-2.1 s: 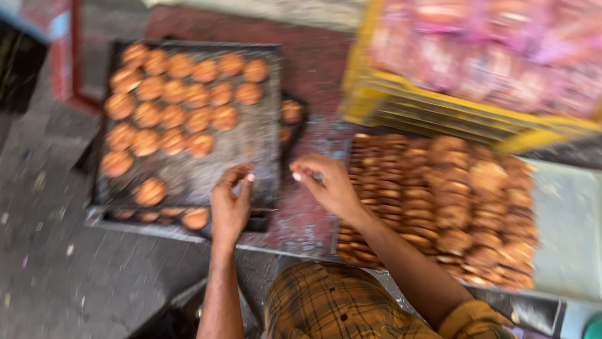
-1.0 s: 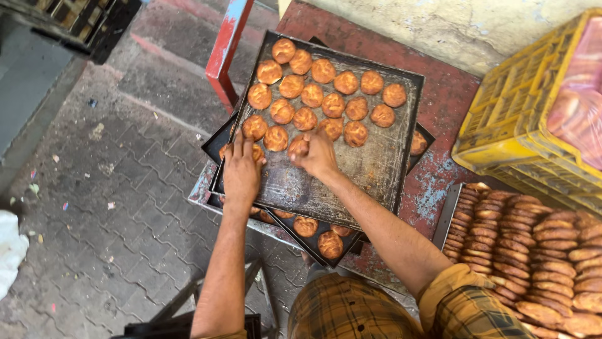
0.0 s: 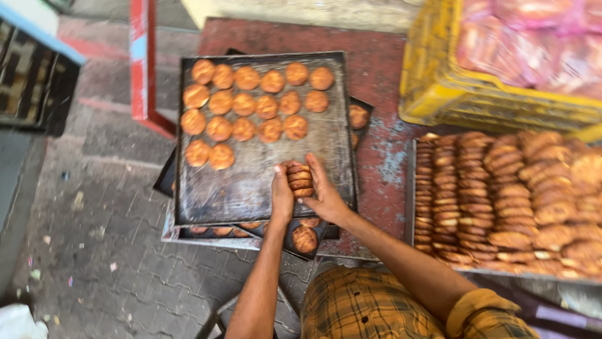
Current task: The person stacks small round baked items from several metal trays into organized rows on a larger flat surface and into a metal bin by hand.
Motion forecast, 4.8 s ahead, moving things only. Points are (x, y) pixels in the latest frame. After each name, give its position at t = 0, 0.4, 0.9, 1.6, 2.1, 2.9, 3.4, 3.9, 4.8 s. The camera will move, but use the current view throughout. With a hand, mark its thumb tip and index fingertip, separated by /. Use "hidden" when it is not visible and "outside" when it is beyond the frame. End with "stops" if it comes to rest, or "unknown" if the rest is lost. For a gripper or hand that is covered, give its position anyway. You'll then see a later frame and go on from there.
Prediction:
stack of round biscuits: (300, 180) (415, 177) (586, 183) (566, 180) (554, 186) (554, 186) (554, 186) (554, 186) hidden
left hand: (276, 162)/(298, 161) (406, 161)/(412, 154) outside (599, 164)/(591, 147) outside (536, 202)/(521, 156) (486, 201)/(449, 158) (380, 198)/(358, 172) (208, 175)/(182, 157)
right hand: (300, 201)/(310, 154) (415, 203)/(432, 161) (582, 203)/(598, 161) (556, 200)/(567, 184) (546, 215)/(572, 189) (542, 212)/(582, 172) (580, 212)/(600, 196) (496, 198)/(495, 197) (266, 159)/(267, 142)

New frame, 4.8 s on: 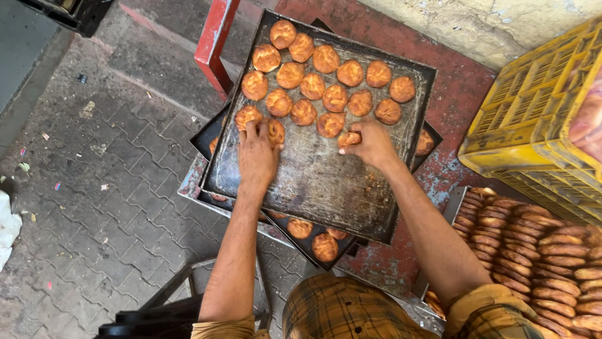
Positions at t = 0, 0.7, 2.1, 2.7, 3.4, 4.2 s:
stack of round biscuits: hidden hidden (342, 186) (445, 225) outside outside
left hand: (283, 148)/(266, 120) (258, 128)/(245, 105) (326, 166)/(339, 168) (425, 192)/(437, 198) outside outside
right hand: (342, 156)/(348, 139) (341, 171)/(340, 139) (327, 207)/(355, 163) (407, 243)/(451, 201) outside outside

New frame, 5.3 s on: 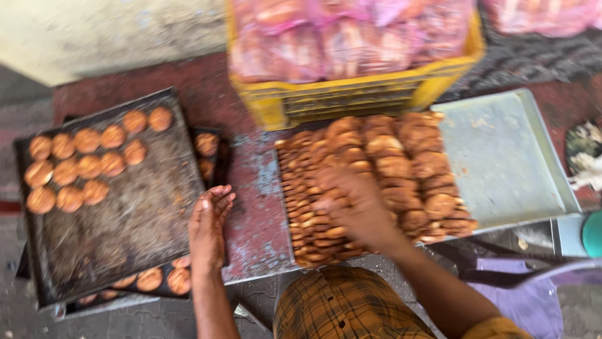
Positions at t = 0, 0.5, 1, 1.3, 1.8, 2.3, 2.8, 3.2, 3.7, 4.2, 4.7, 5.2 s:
small handful of round biscuits: hidden hidden (213, 146) (213, 189) (262, 184) (459, 167) (447, 153) (444, 153) (452, 173) stops
left hand: (204, 200)/(220, 190) (196, 231)/(192, 222) (178, 162)/(158, 150) (175, 159)/(163, 146) (234, 185)/(252, 175) (401, 198)/(389, 157) (426, 164)/(422, 132) (426, 165)/(424, 130) (436, 168)/(448, 139) (449, 164)/(462, 133) (308, 226)/(300, 212) (264, 255)/(259, 244)
right hand: (321, 203)/(322, 188) (201, 153)/(198, 143) (216, 149)/(219, 142) (213, 196)/(218, 180) (262, 188)/(269, 169) (450, 178)/(454, 149) (444, 162)/(449, 138) (435, 163)/(447, 144) (445, 170)/(448, 162) (458, 176)/(462, 171) (441, 210)/(443, 210) (314, 309)/(310, 280)

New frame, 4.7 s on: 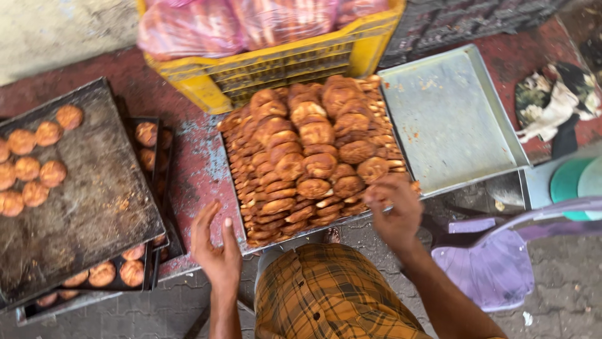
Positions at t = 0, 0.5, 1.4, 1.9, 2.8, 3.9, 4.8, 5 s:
metal tray piled with biscuits: (315, 162) (315, 162) (315, 162) (315, 162) (320, 174) (466, 110) (433, 126) (433, 126)
empty silver tray: (451, 121) (451, 121) (451, 121) (457, 143) hidden (275, 130) (290, 189) (295, 188)
left hand: (226, 217)/(217, 204) (195, 249)/(191, 238) (199, 252)/(201, 244) (232, 264)/(234, 256) (240, 194)/(252, 185) (325, 181)/(332, 183) (215, 240)/(225, 235) (228, 229)/(228, 227)
right hand: (364, 193)/(366, 193) (232, 299)/(229, 271) (398, 209)/(385, 199) (462, 183)/(455, 199) unknown

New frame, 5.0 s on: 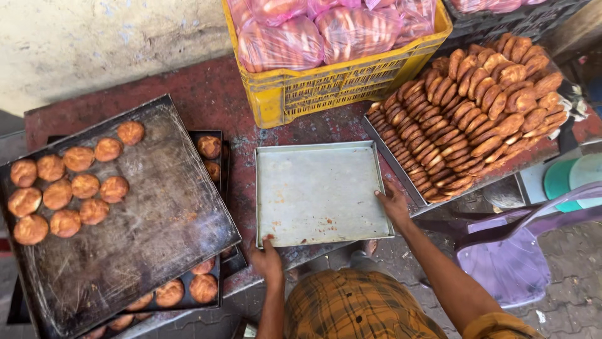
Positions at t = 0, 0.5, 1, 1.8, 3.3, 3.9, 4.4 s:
dark baking tray: (113, 217) (113, 217) (113, 217) (113, 217) (113, 217) (128, 211) (170, 226)
metal tray piled with biscuits: (466, 121) (466, 121) (461, 107) (467, 112) (488, 128) stops
empty silver tray: (322, 193) (316, 195) (296, 198) (296, 198) (326, 191) (334, 168) (334, 168)
left hand: (264, 236)/(262, 236) (277, 237)/(249, 241) (379, 158)/(364, 154) (386, 152)/(371, 148) (309, 229)/(296, 217) (225, 252)/(210, 250) (273, 240)/(265, 242)
right hand: (374, 192)/(379, 179) (468, 202)/(467, 201) (549, 129)/(546, 125) (557, 127)/(536, 129) (387, 194)/(381, 176) (361, 210)/(358, 196) (364, 224)/(362, 221)

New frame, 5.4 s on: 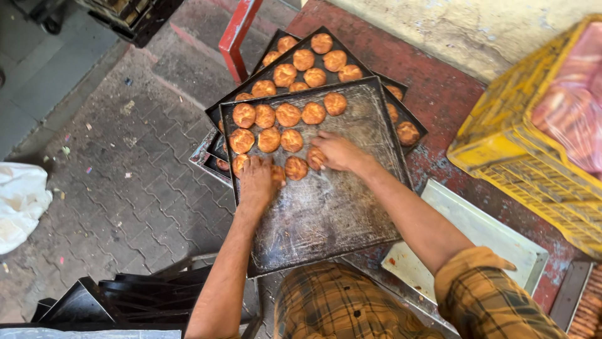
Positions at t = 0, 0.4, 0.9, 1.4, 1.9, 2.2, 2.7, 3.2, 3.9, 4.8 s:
long stack of round biscuits: hidden hidden hidden hidden hidden hidden (298, 140) (321, 184) (335, 192) (466, 293)
left hand: (279, 181)/(269, 162) (258, 175)/(245, 153) (266, 163)/(252, 139) (276, 151)/(261, 130) (281, 159)/(266, 131) (284, 125)/(267, 107) (294, 134)/(274, 114) (324, 179)/(305, 151) (327, 162)/(338, 162) (461, 253)/(460, 255)
right hand: (326, 166)/(312, 143) (296, 185)/(298, 171) (301, 169)/(305, 149) (302, 164)/(305, 129) (309, 151)/(304, 123) (310, 150)/(301, 124) (313, 164)/(312, 132) (326, 217)/(330, 181) (324, 224)/(342, 169) (456, 318)/(474, 273)

